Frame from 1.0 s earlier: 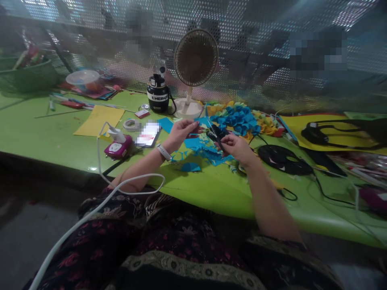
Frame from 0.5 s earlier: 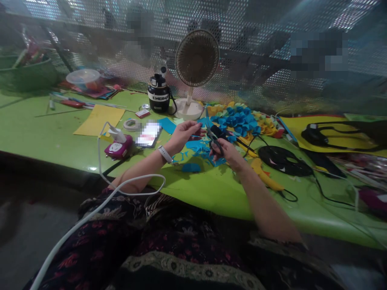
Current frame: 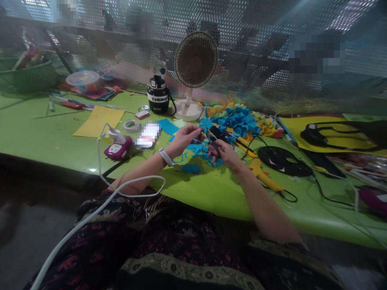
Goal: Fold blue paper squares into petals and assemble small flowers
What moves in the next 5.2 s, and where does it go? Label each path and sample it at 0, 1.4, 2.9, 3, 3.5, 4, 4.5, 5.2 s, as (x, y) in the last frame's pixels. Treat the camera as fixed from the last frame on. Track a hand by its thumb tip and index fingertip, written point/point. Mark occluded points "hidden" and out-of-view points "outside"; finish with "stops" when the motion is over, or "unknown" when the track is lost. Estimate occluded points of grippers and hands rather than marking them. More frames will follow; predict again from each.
black-handled scissors: (213, 143) (213, 144) (214, 144) (214, 144) (215, 144) (216, 143) (217, 142) (206, 155)
left hand: (204, 128)/(200, 132) (202, 127)/(199, 132) (203, 131)/(202, 134) (202, 131)/(201, 134) (203, 129)/(201, 133) (203, 129)/(200, 132) (202, 127)/(198, 131) (193, 122)/(197, 124)
right hand: (206, 147)/(211, 150) (204, 147)/(213, 151) (206, 147)/(213, 150) (206, 146)/(213, 150) (207, 145)/(215, 150) (207, 146)/(216, 151) (209, 142)/(218, 147) (203, 161)/(206, 158)

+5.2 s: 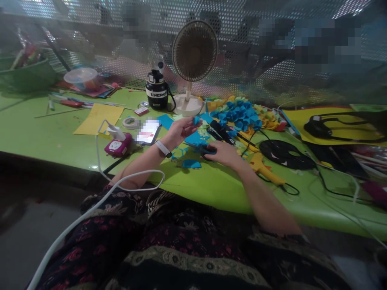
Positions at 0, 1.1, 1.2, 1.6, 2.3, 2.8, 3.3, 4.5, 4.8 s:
folded blue paper petal: (197, 121) (213, 135) (213, 135) (211, 135) (214, 133) (210, 137) (204, 140) (203, 142) (202, 143)
small blue paper piece: (192, 164) (192, 164) (192, 164) (192, 164) (192, 163) (197, 164) (199, 140) hidden hidden
left hand: (193, 117)/(196, 119) (212, 137)/(211, 128) (212, 138)/(213, 128) (208, 138)/(211, 130) (187, 163)/(183, 160) (191, 162)/(186, 161) (201, 140)/(195, 136) (200, 145)/(196, 139) (197, 140)/(194, 140)
right hand: (204, 156)/(207, 153) (212, 139)/(211, 141) (212, 138)/(213, 140) (212, 136)/(215, 140) (215, 135)/(218, 138) (210, 140)/(212, 143) (207, 144)/(208, 147) stops

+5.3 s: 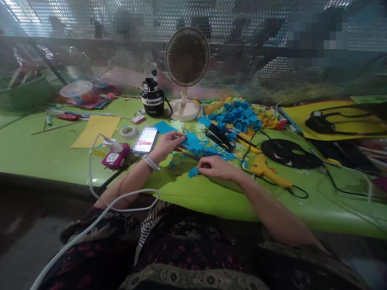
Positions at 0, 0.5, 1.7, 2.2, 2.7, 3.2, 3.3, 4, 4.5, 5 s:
folded blue paper petal: (188, 140) (199, 149) stops
left hand: (188, 136)/(184, 137) (194, 149)/(195, 147) (197, 152)/(195, 147) (197, 151)/(195, 147) (198, 152)/(196, 148) (198, 152)/(193, 152) stops
right hand: (199, 171)/(200, 173) (204, 152)/(205, 154) (205, 152)/(206, 154) (203, 151)/(208, 148) (201, 151)/(205, 144) stops

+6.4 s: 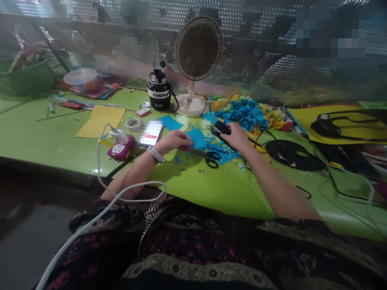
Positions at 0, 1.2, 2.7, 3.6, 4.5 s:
black stapler: (223, 132) (209, 157) stops
folded blue paper petal: (196, 144) (191, 147) (195, 157) stops
left hand: (195, 145)/(191, 142) (190, 148)/(188, 146) (194, 156)/(190, 153) stops
right hand: (220, 135)/(223, 127) (210, 162)/(206, 154) (184, 137)/(188, 134) (184, 137)/(186, 140) (184, 138)/(187, 139)

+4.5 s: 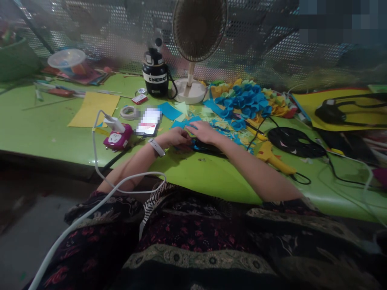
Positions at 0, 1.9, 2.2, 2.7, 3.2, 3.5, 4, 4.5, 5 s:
black stapler: (208, 147) hidden (201, 147) (202, 148) (208, 147) (213, 148) (212, 143) (233, 119) (235, 110)
folded blue paper petal: (195, 146) hidden hidden hidden (192, 143) (196, 144) (200, 150) (198, 130) (204, 128)

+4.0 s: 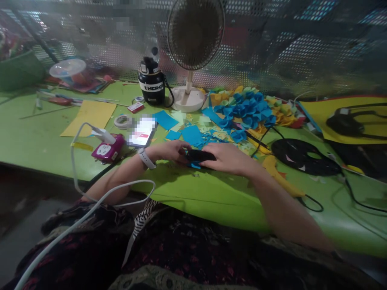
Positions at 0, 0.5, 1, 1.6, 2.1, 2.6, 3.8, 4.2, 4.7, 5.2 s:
black stapler: (204, 159) (230, 132) (221, 132) stops
folded blue paper petal: (194, 164) (193, 142) (199, 140) (198, 142) (199, 143) (198, 148) (192, 145) (194, 146) (196, 143) (196, 138)
left hand: (189, 164)/(191, 155) (192, 145)/(192, 140) (194, 143)/(194, 142) (195, 145)/(194, 144) (195, 146)/(194, 145) (199, 147)/(194, 152) (197, 157)/(198, 145) (195, 156)/(196, 140) (191, 152)/(196, 140) (191, 138)/(193, 130)
right hand: (201, 163)/(203, 160) (226, 128)/(229, 125) (204, 141)/(202, 140) (202, 144)/(202, 142) (201, 147)/(200, 144) (197, 153)/(193, 142) (190, 149)/(193, 148) (197, 142)/(201, 145) (198, 143)/(202, 145) (199, 139)/(202, 143)

